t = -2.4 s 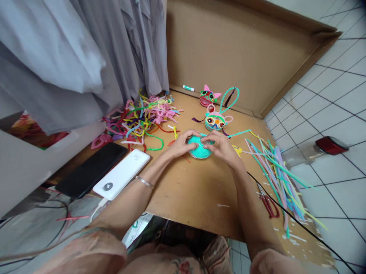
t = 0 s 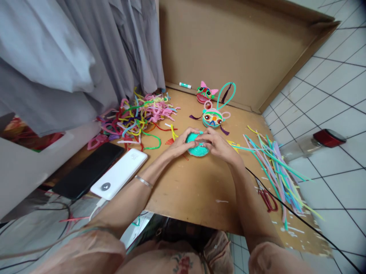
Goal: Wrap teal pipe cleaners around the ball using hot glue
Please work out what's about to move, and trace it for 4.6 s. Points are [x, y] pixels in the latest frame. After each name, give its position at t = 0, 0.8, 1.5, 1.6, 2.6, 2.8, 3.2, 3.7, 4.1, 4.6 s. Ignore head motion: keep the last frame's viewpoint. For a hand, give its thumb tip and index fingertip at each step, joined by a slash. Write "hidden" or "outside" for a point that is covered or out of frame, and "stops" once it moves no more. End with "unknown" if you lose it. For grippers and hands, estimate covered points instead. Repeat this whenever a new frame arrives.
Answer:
long teal pipe cleaner strands: [243, 148] [239, 144] [242, 143] [244, 144] [239, 126] [239, 126] [239, 125] [238, 134] [243, 141] [245, 139]
left hand: [198, 144]/[199, 134] [195, 143]/[196, 134] [195, 143]/[195, 134] [195, 143]/[195, 134] [195, 144]/[197, 134] [195, 144]/[197, 135] [195, 144]/[197, 135] [195, 144]/[197, 135] [198, 144]/[199, 135] [204, 156]/[202, 133]
right hand: [203, 144]/[193, 142] [209, 145]/[200, 142] [211, 144]/[204, 145] [211, 144]/[204, 146] [210, 143]/[203, 148] [209, 143]/[203, 148] [211, 143]/[204, 148] [211, 145]/[203, 144] [213, 143]/[204, 144] [213, 141]/[205, 141]

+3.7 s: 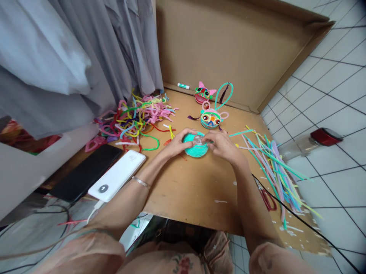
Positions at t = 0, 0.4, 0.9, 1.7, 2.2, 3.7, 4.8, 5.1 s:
clear ball wrapped in teal pipe cleaners: [196, 145] [197, 145] [199, 144] [192, 135] [194, 139] [200, 145] [201, 148] [200, 150]
long teal pipe cleaner strands: [236, 134] [241, 141] [242, 139] [231, 134] [236, 134] [240, 178] stops
yellow hot glue gun: [236, 145] [236, 145] [236, 145] [236, 145] [236, 145] [228, 143] [225, 142] [225, 141]
left hand: [194, 145]/[195, 135] [197, 144]/[197, 136] [202, 156]/[200, 134] [197, 143]/[188, 125] [197, 148]/[190, 129] [201, 155]/[201, 135] [201, 160]/[205, 139] [199, 162]/[205, 141]
right hand: [210, 145]/[201, 145] [211, 143]/[203, 145] [211, 141]/[203, 142] [195, 165]/[192, 167] [215, 154]/[218, 140] [224, 149]/[235, 145] [222, 149]/[229, 144] [223, 150]/[229, 144]

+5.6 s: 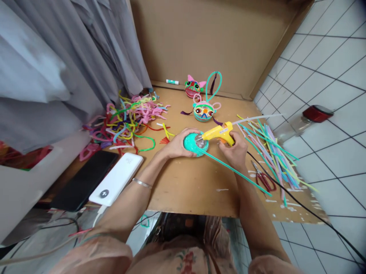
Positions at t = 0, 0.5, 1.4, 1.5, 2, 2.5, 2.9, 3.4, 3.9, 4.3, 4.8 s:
clear ball wrapped in teal pipe cleaners: [196, 144] [197, 145] [197, 145] [197, 145] [197, 145] [197, 145] [197, 146] [197, 146] [197, 145] [195, 142] [190, 135]
long teal pipe cleaner strands: [237, 173] [234, 177] [236, 178] [236, 178] [236, 179] [235, 179] [235, 180] [235, 181] [235, 178] [229, 170] [232, 159]
yellow hot glue gun: [220, 132] [220, 132] [220, 134] [220, 134] [221, 133] [220, 134] [220, 134] [221, 132] [230, 131] [224, 138] [226, 140]
left hand: [196, 156]/[200, 134] [197, 157]/[201, 135] [197, 158]/[201, 136] [197, 158]/[201, 136] [196, 159]/[201, 136] [196, 159]/[202, 136] [196, 159]/[202, 137] [196, 159]/[202, 137] [196, 159]/[201, 136] [196, 152]/[196, 131] [193, 144]/[189, 125]
right hand: [220, 141]/[225, 135] [220, 139]/[225, 136] [221, 142]/[224, 138] [221, 142]/[224, 137] [221, 141]/[225, 137] [221, 142]/[224, 138] [221, 142]/[224, 138] [221, 141]/[225, 136] [225, 140]/[229, 138] [221, 143]/[230, 141] [198, 146]/[202, 140]

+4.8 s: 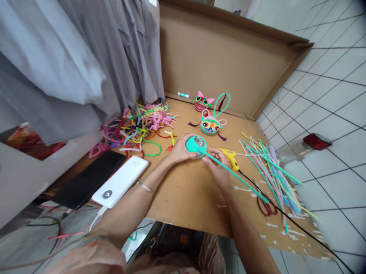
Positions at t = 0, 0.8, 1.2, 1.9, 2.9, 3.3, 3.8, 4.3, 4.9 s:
long teal pipe cleaner strands: [236, 175] [239, 116] [234, 111] [228, 110] [223, 110] stops
left hand: [198, 155]/[197, 137] [200, 158]/[199, 139] [200, 158]/[200, 139] [200, 159]/[199, 139] [195, 141]/[198, 140] stops
right hand: [204, 158]/[208, 153] [208, 136]/[210, 138] [208, 138]/[210, 138] [206, 141]/[207, 140] [204, 143]/[205, 142] stops

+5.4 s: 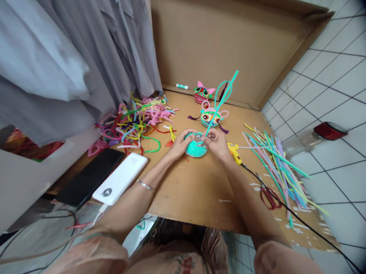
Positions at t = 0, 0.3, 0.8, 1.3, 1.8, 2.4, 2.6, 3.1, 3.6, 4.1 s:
long teal pipe cleaner strands: [221, 103] [221, 104] [221, 101] [228, 117] [223, 114] [223, 114] [224, 114] [224, 114] [225, 115] [231, 117]
left hand: [194, 136]/[196, 134] [193, 134]/[196, 134] [193, 136]/[194, 134] [192, 135]/[194, 134] [193, 134]/[192, 131] [191, 133]/[194, 134] [197, 143]/[196, 133] [201, 153]/[199, 132] [201, 151]/[195, 134] [199, 151]/[196, 133]

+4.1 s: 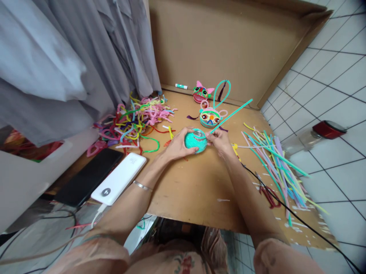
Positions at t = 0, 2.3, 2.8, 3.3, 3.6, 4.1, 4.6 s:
long teal pipe cleaner strands: [230, 116] [232, 145] [238, 141] [240, 137] [241, 132] [242, 150] [245, 155]
left hand: [198, 150]/[195, 133] [193, 141]/[191, 132] [192, 140]/[189, 132] [192, 138]/[190, 132] [193, 140]/[192, 132] [193, 144]/[193, 134] [194, 144]/[193, 135]

